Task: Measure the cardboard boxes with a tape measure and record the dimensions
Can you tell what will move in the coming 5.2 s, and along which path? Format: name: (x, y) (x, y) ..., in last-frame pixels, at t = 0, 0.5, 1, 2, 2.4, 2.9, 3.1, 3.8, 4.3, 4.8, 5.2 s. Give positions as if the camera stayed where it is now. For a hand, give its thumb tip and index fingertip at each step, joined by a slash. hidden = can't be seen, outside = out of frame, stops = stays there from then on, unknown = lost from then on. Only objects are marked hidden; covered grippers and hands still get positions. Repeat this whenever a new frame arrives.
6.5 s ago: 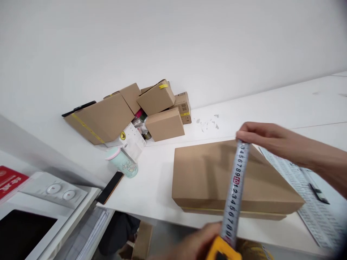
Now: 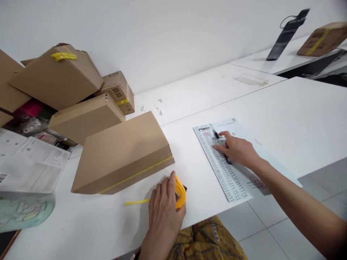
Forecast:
yellow tape measure: (178, 193) (171, 184) stops
black and clear pen: (222, 146) (267, 133) (246, 133) (247, 137) stops
left hand: (174, 196)/(174, 172) (261, 207)/(239, 171) (257, 192)/(232, 162) (254, 187)/(232, 158) stops
right hand: (216, 142)/(219, 138) (245, 124)/(247, 128) (220, 136)/(221, 142) (220, 143)/(226, 149) stops

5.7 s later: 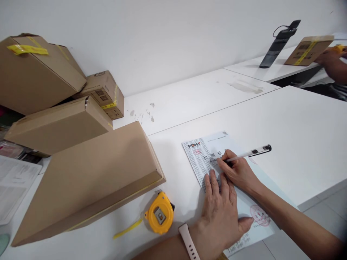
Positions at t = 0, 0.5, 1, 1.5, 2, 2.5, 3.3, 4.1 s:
yellow tape measure: (159, 214) (159, 214) (159, 214) (159, 214) (159, 214) (159, 214) (168, 247) (1, 207)
black and clear pen: (245, 155) (245, 154) (245, 154) (244, 153) (244, 153) (228, 169) (222, 206) hidden
left hand: (254, 215)/(229, 178) (255, 216)/(230, 178) (255, 216)/(229, 178) (255, 216)/(229, 178) (255, 217)/(229, 178) (240, 226)/(225, 198) outside/(167, 248) outside
right hand: (217, 159)/(225, 166) (217, 160)/(225, 166) (218, 160)/(226, 166) (218, 159)/(226, 165) (219, 159)/(226, 165) (225, 156)/(213, 152) (175, 248)/(174, 256) (136, 145)/(149, 152)

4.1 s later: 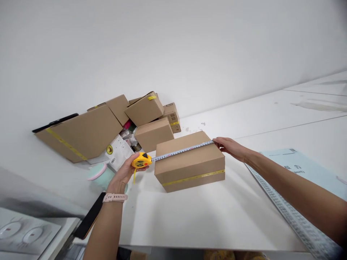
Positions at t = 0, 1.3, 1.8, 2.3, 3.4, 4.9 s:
yellow tape measure: (142, 161) (146, 158) (146, 158) (146, 158) (199, 178) (203, 196)
right hand: (211, 141)/(216, 148) (208, 140)/(212, 147) (207, 140)/(213, 147) (207, 141)/(213, 149) (188, 127)/(186, 132) (189, 129)/(187, 131)

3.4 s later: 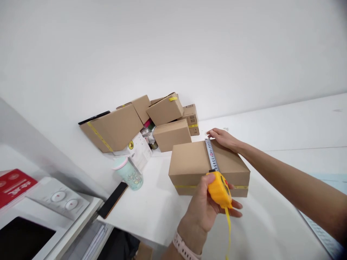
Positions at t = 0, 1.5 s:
yellow tape measure: (219, 189) (223, 206)
left hand: (213, 174)/(227, 183) (226, 207)/(218, 183)

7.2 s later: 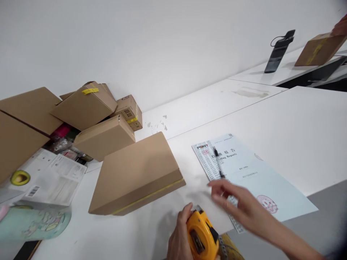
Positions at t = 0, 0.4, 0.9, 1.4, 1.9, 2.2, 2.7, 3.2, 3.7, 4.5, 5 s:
yellow tape measure: (196, 224) (194, 208) (191, 200) stops
black and clear pen: (219, 162) (221, 168) (262, 158) (253, 161) (251, 153) stops
right hand: (212, 189)/(210, 191) (214, 154)/(211, 155) (231, 146)/(233, 152) (219, 156)/(225, 157) (222, 157)/(229, 163) (223, 159)/(229, 165) (223, 159)/(229, 165) (222, 158)/(230, 165) stops

